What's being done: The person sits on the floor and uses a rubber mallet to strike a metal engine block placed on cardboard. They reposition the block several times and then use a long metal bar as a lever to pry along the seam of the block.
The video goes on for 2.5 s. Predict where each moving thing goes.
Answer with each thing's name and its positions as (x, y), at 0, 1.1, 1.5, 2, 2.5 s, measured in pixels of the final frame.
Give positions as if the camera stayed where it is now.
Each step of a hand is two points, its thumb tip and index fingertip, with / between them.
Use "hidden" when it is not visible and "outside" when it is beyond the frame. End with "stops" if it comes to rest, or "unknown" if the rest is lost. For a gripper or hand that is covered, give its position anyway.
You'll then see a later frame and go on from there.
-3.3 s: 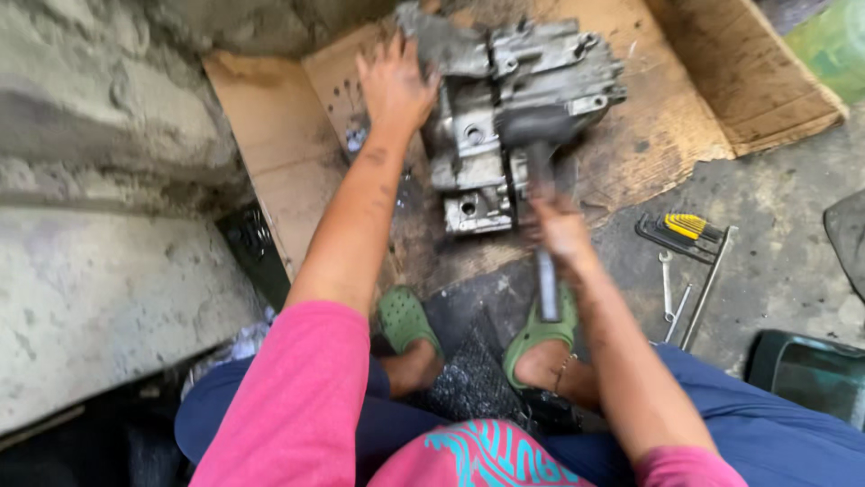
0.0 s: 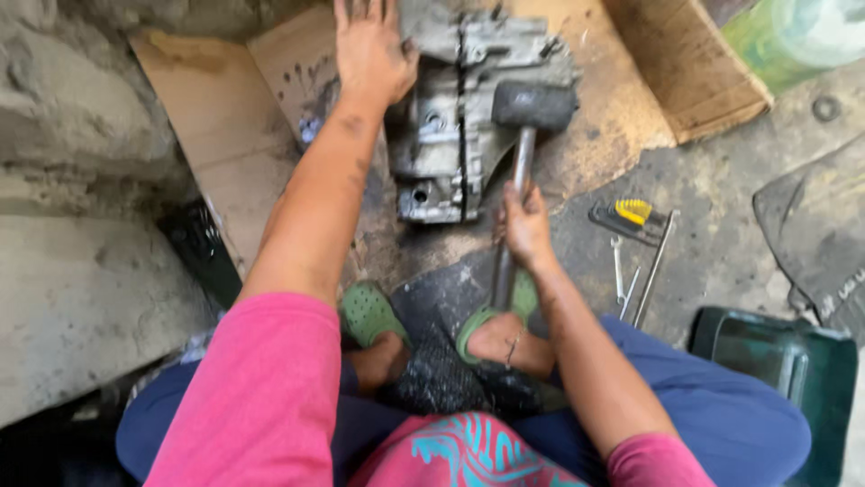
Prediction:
grey metal engine block: (466, 108) (445, 87) (447, 108) stops
black rubber mallet: (523, 162) (455, 159) (671, 130) (668, 84) (544, 103)
left hand: (414, 39)/outside outside outside outside outside
right hand: (510, 189)/(513, 197) (444, 151)/(450, 150) (610, 138)/(607, 142) (620, 119)/(601, 122) (533, 149)/(526, 155)

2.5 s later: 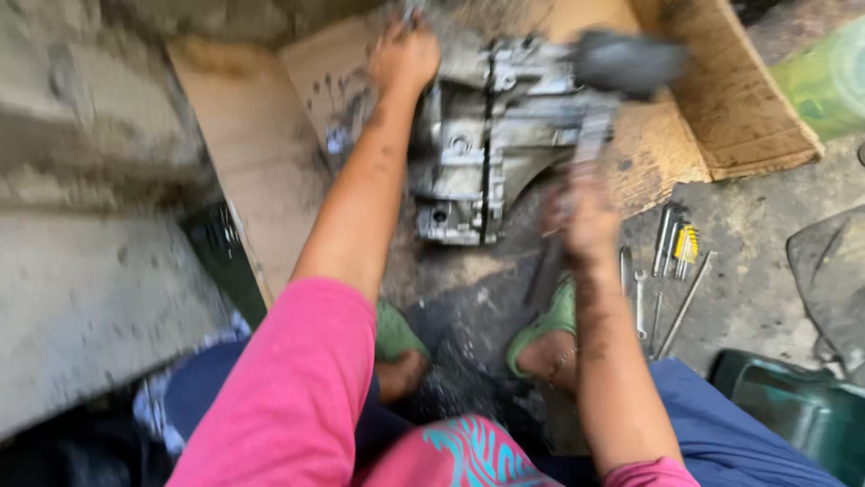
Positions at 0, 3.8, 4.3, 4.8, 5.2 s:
black rubber mallet: (595, 135) (637, 220) stops
right hand: (580, 183)/(571, 187) (634, 172)/(661, 152) (575, 99)/(603, 90) (577, 104)/(602, 93) (590, 105)/(614, 95)

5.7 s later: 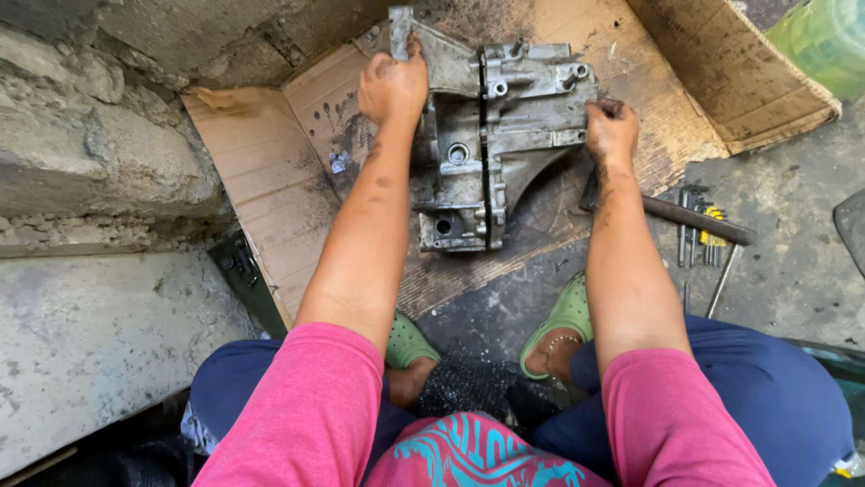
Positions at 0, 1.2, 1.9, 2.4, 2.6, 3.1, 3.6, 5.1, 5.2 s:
grey metal engine block: (493, 135) (495, 129) (514, 226) (495, 141) (500, 139) (518, 113) (505, 121) (451, 139) (449, 138)
left hand: (422, 19)/(391, 59) (392, 169)/(392, 157) (536, 234)/(510, 212) (442, 80)/(463, 43) (454, 34)/(481, 1) outside outside (341, 48)/(330, 52) (339, 49)/(333, 56)
right hand: (582, 82)/(591, 83) (587, 62)/(593, 58) (519, 203)/(491, 188) (529, 91)/(545, 86) (472, 116)/(501, 104) (464, 103)/(479, 116) (439, 124)/(461, 136) (547, 253)/(522, 235) (550, 252)/(525, 236)

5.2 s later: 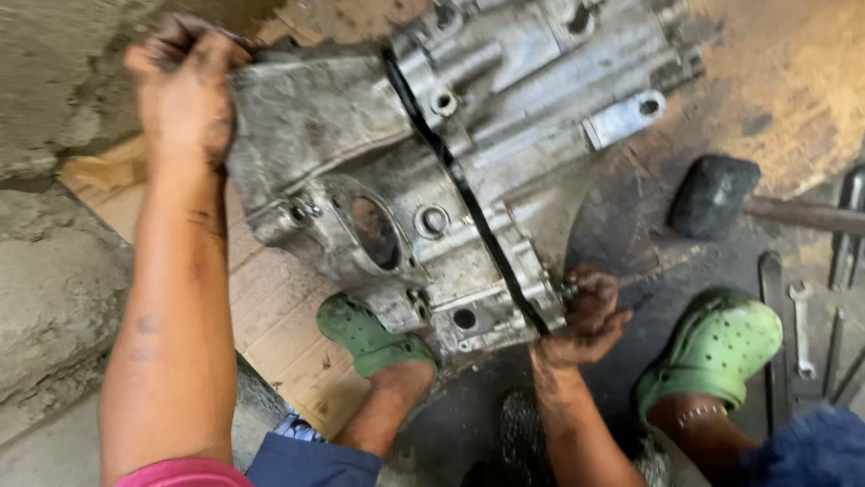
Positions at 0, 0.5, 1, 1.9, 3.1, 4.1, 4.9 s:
grey metal engine block: (449, 162) (433, 111) (463, 130) (380, 130) (478, 141) (515, 180) (542, 166)
black rubber mallet: (784, 212) (784, 212) (784, 212) (784, 212) (784, 212) (784, 212) (829, 210)
left hand: (226, 47)/(223, 60) (194, 198)/(203, 212) (434, 270)/(406, 258) (534, 94)/(361, 90) (439, 233)/(395, 118) (628, 284)/(578, 183) (596, 272)/(561, 186)
right hand: (635, 316)/(590, 284) (683, 7)/(652, 25) outside (561, 109)/(529, 119) (462, 255)/(461, 236) (839, 173)/(842, 133) (847, 219)/(858, 182)

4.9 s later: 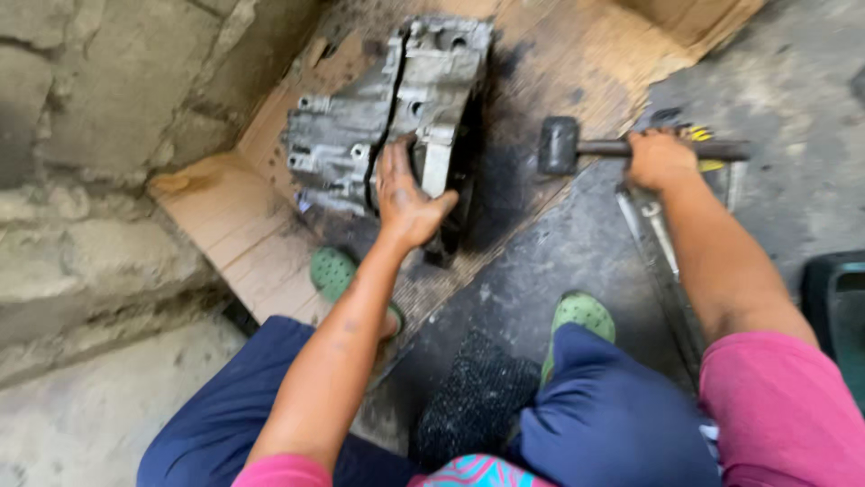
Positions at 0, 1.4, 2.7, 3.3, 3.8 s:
grey metal engine block: (395, 124) (387, 142) (388, 138) (387, 141) (388, 133)
black rubber mallet: (619, 147) (697, 235) (580, 209) (598, 240) (494, 232)
left hand: (451, 192)/(409, 135) (462, 175)/(411, 117) stops
right hand: (620, 147)/(625, 125) (688, 232)/(624, 223) (591, 205)/(552, 220) (584, 233)/(541, 240) (525, 224)/(492, 246)

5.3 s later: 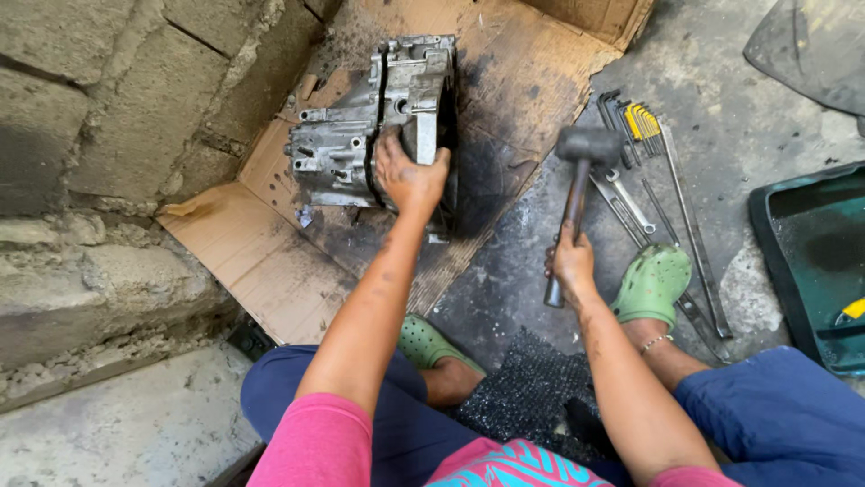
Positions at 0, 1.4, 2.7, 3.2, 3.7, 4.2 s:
black rubber mallet: (577, 193) (485, 207) (479, 227) (474, 215) (559, 210) (663, 191)
left hand: (445, 147)/(388, 118) (428, 133)/(400, 112) (415, 142)/(397, 120) stops
right hand: (567, 207)/(561, 228) (516, 204)/(512, 214) (467, 234)/(457, 246) (465, 225)/(460, 237) (513, 220)/(512, 226) (611, 201)/(601, 211)

